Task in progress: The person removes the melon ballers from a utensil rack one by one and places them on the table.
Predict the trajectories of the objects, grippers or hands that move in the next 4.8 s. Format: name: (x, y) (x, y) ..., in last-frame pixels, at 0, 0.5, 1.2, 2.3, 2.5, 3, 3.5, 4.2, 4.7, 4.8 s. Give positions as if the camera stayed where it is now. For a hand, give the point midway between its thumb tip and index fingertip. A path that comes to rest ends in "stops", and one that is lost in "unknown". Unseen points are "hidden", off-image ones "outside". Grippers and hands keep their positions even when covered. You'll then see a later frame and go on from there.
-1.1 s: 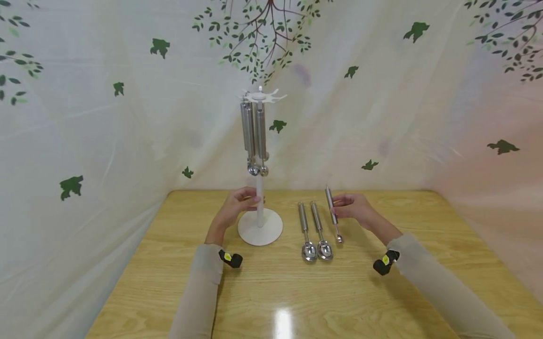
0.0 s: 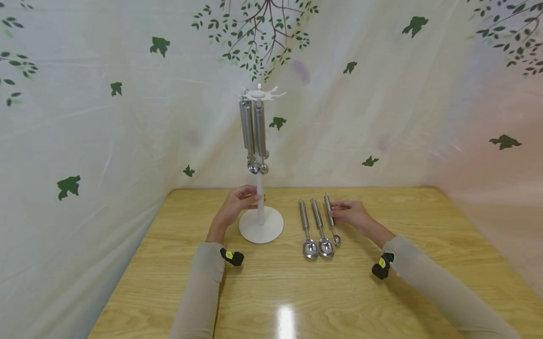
right hand: (330, 208) (330, 211) (329, 212) (333, 212) (334, 211) (334, 200) (321, 172) (279, 139) (264, 132) (264, 133)

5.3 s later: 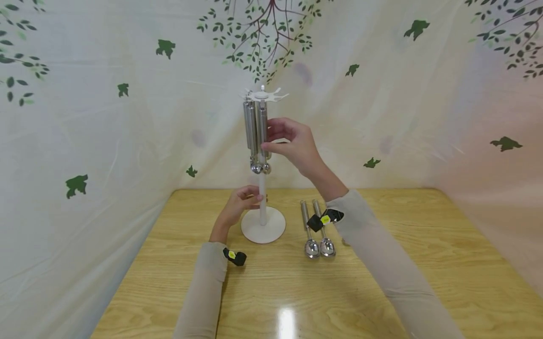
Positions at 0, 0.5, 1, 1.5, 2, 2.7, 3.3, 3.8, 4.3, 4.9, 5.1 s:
steel melon baller with small scoop: (264, 137) (263, 138) (264, 138) (264, 138) (264, 138) (265, 137) (288, 139) (319, 151) (344, 166) (355, 188) (355, 196)
right hand: (264, 135) (263, 135) (262, 137) (263, 137) (264, 135) (266, 135) (287, 136) (318, 148) (343, 163) (356, 182) (356, 189)

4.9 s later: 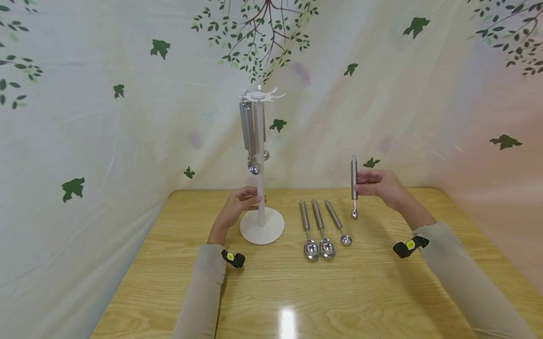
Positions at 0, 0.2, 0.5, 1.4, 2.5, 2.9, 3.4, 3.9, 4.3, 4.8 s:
steel melon baller with small scoop: (354, 187) (353, 195) (352, 202) (350, 214) (349, 221) stops
right hand: (354, 182) (354, 189) (353, 195) (350, 208) (347, 214) stops

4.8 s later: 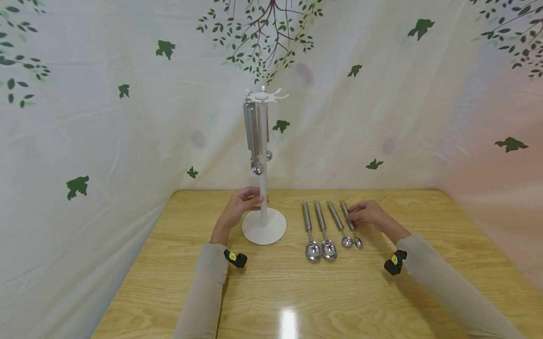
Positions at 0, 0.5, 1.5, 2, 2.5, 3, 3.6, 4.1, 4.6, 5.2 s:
steel melon baller with wide round scoop: (254, 139) (254, 139) (254, 139) (254, 139) (250, 142) (254, 142) (253, 143) (252, 140) (251, 138) (309, 140)
right hand: (349, 214) (342, 192) (278, 147) (263, 142) (253, 145) (253, 147) (254, 146) (253, 143) (254, 142) (307, 145)

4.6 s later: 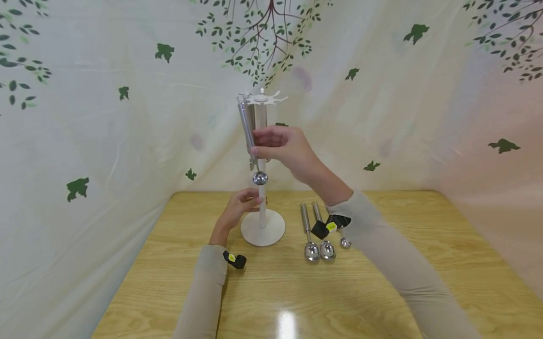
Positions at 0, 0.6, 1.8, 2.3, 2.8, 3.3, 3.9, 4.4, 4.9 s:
steel melon baller with wide round scoop: (249, 140) (308, 142) (369, 199) (367, 208) (363, 213) (362, 218) (360, 221) stops
right hand: (254, 143) (306, 147) (369, 195) (368, 204) (364, 209) (363, 214) (361, 216) stops

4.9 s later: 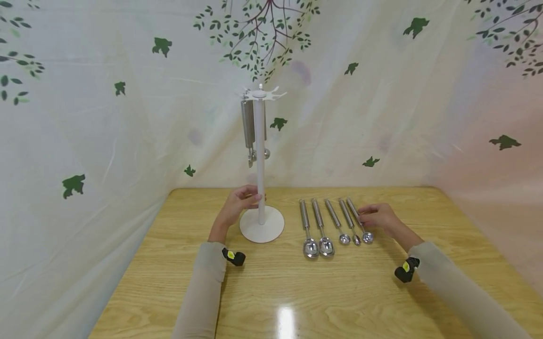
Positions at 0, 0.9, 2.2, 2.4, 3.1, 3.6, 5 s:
right hand: (359, 215) (360, 214) (314, 144) (296, 135) (272, 125) (265, 128) (271, 123)

